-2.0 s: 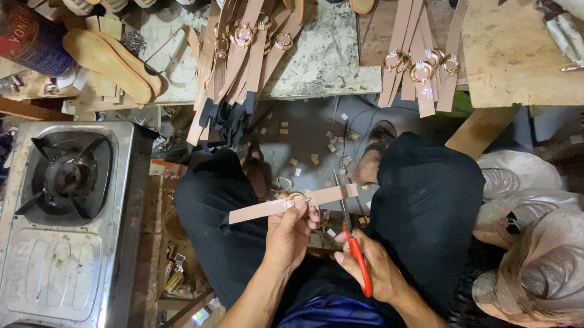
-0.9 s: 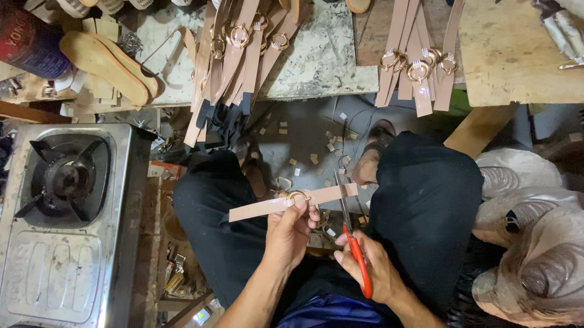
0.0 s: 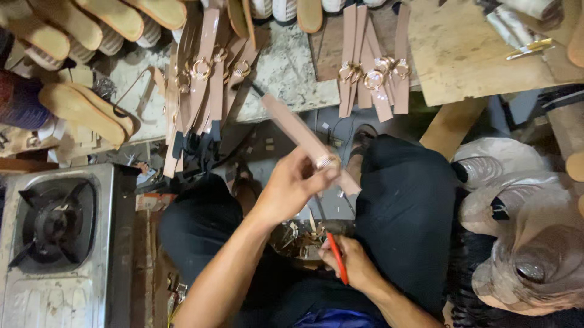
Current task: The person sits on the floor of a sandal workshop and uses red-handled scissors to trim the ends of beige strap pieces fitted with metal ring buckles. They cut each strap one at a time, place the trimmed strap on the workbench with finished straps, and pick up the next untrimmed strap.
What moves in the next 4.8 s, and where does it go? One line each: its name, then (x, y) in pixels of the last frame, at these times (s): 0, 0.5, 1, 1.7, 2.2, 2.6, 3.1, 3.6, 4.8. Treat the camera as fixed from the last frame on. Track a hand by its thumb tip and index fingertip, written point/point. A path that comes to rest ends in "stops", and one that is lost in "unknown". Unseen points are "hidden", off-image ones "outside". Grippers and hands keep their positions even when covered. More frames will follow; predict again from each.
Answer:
red-handled scissors: (330, 239) (333, 226) (316, 236) (324, 238) (319, 248) (318, 249) (319, 252) (319, 248) (441, 91)
beige strap with ring buckle: (324, 161) (360, 65) (347, 69) stops
beige strap with ring buckle: (201, 69) (201, 69) (210, 53) (271, 204) (267, 215) (266, 217) (263, 219) (267, 221) (405, 56)
left hand: (334, 172)/(330, 163) (374, 70)/(360, 41) (210, 43)/(202, 35) (268, 217)/(275, 199) (263, 232)/(270, 215) (263, 236)/(270, 216) (261, 237)/(267, 217) (265, 240)/(271, 220) (263, 240)/(262, 223)
right hand: (321, 253)/(325, 254) (326, 241)/(334, 239) (312, 251)/(324, 250) (313, 255)/(316, 239) (307, 266)/(309, 249) (306, 269)/(308, 251) (308, 270)/(315, 269) (308, 271)/(307, 256) (396, 96)/(414, 88)

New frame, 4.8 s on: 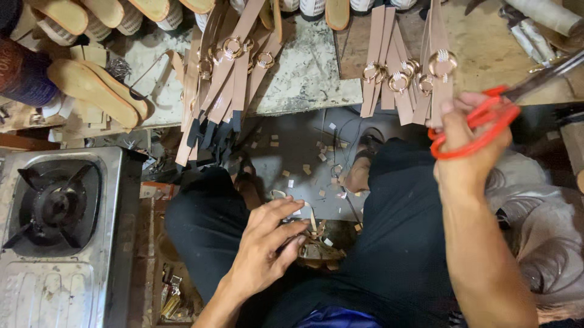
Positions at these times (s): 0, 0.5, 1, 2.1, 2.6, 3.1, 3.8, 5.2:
red-handled scissors: (497, 102) (396, 190) (379, 205) (355, 232) (355, 240) (358, 240) (443, 207) (402, 151)
beige strap with ring buckle: (443, 64) (424, 67) stops
beige strap with ring buckle: (232, 47) (232, 47) (240, 41) (299, 202) (299, 213) (296, 212) (365, 201) (441, 66)
left hand: (301, 241)/(304, 223) (233, 110)/(227, 97) (225, 63)/(220, 53) (301, 220)/(302, 195) (301, 232)/(304, 210) (299, 230)/(300, 207) (312, 306)/(334, 282) (318, 221)/(324, 206)
right hand: (448, 103)/(466, 97) (374, 197)/(384, 187) (364, 215)/(374, 203) (343, 247)/(347, 232) (342, 258)/(347, 242) (346, 253)/(352, 253) (394, 225)/(392, 215) (397, 163)/(399, 145)

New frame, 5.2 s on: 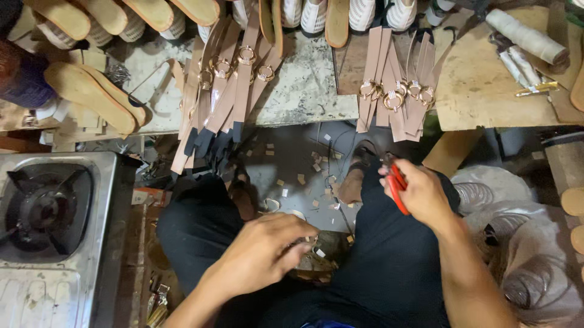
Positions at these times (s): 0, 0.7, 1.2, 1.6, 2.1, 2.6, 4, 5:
red-handled scissors: (392, 175) (348, 219) (354, 231) (343, 256) (348, 260) (347, 258) (407, 180) (356, 223)
beige strap with ring buckle: (246, 55) (249, 50) (271, 149) (283, 224) (290, 233) (286, 229) (417, 80) (417, 80)
left hand: (306, 249)/(312, 234) (253, 74)/(234, 65) (250, 176)/(254, 152) (262, 252)/(266, 231) (269, 262)/(274, 241) (266, 258)/(269, 237) (258, 138)/(250, 123) (236, 100)/(230, 94)
right hand: (387, 187)/(389, 169) (345, 234)/(347, 226) (343, 249)/(344, 235) (333, 274)/(335, 259) (337, 280)/(339, 267) (336, 276)/(344, 278) (387, 180)/(396, 176) (344, 238)/(348, 226)

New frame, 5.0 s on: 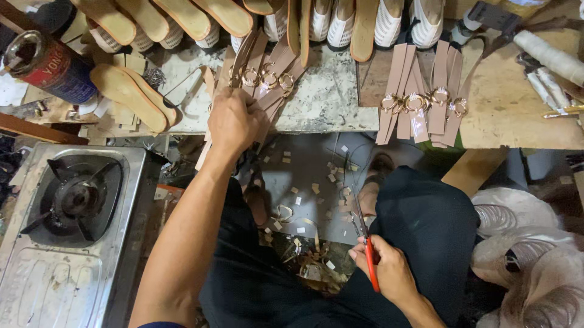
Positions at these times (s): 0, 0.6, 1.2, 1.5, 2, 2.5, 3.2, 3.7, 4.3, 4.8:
red-handled scissors: (367, 241) (368, 235) (366, 250) (371, 266) (360, 287) (357, 291) (359, 289) (366, 275) (487, 145) (353, 270)
beige strap with ring buckle: hidden (285, 123) (329, 274) (306, 258) (289, 258) (294, 264) (295, 264) (313, 303) (451, 114) (451, 114)
beige strap with ring buckle: hidden (261, 113) (318, 259) (292, 238) (277, 234) (286, 241) (286, 242) (304, 274) (278, 247) (289, 250)
left hand: (255, 111)/(250, 105) (238, 149)/(241, 144) (324, 283)/(327, 246) (300, 257)/(305, 247) (283, 255)/(289, 247) (290, 263)/(295, 256) (292, 261)/(298, 254) (306, 290)/(314, 284) (279, 255)/(282, 227) (292, 258)/(304, 236)
right hand: (353, 254)/(359, 243) (352, 253)/(352, 241) (331, 270)/(333, 257) (357, 286)/(353, 276) (349, 309)/(353, 290) (346, 312)/(352, 297) (350, 308)/(358, 310) (349, 304)/(346, 286) (456, 144)/(466, 142) (344, 291)/(345, 273)

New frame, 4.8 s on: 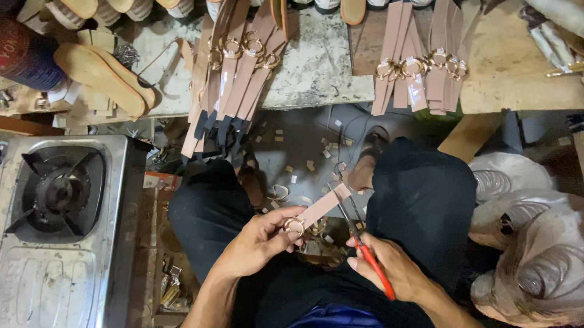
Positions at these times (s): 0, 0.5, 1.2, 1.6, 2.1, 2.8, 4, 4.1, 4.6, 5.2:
red-handled scissors: (359, 242) (364, 251) (364, 258) (360, 254) (359, 258) (376, 240) (390, 200) (384, 205) (376, 206) (369, 208)
beige strap with ring buckle: (293, 227) (300, 236) (296, 242) (296, 244) (295, 248) (310, 267) (423, 66) stops
left hand: (296, 235)/(307, 212) (307, 249)/(317, 223) (301, 253)/(314, 231) (299, 257)/(315, 238) (293, 260)/(311, 240) (306, 277)/(326, 262) (250, 138)/(245, 122) (244, 105)/(234, 92) (236, 99)/(237, 103) (292, 93)/(285, 73)
right hand: (351, 263)/(351, 246) (354, 270)/(356, 253) (354, 277)/(360, 271) (355, 280)/(353, 267) (352, 285)/(350, 270) (358, 268)/(352, 260) (376, 208)/(383, 196) (369, 211)/(377, 199) (367, 217)/(380, 206) (360, 218)/(372, 213)

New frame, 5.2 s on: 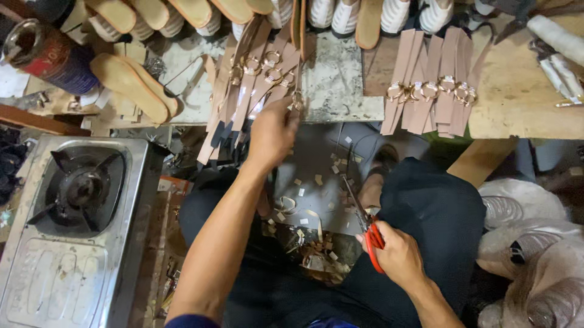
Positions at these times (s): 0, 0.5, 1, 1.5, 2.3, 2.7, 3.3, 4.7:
red-handled scissors: (369, 230) (366, 252) (357, 273) (355, 275) (377, 255) (519, 223) (419, 194) (400, 206)
beige strap with ring buckle: (296, 106) (292, 218) (310, 249) (311, 252) (325, 263) (403, 182) (428, 88) (428, 88)
left hand: (298, 113)/(292, 94) (304, 209)/(311, 206) (321, 245)/(330, 236) (321, 250)/(332, 241) (330, 270)/(341, 253) (279, 217)/(278, 196) (287, 173)/(285, 159) (306, 170)/(325, 164)
right hand: (358, 239)/(372, 235) (356, 275)/(360, 266) (343, 292)/(350, 277) (343, 295)/(349, 279) (358, 276)/(356, 266) (448, 217)/(450, 215) (396, 202)/(403, 194) (394, 220)/(372, 213)

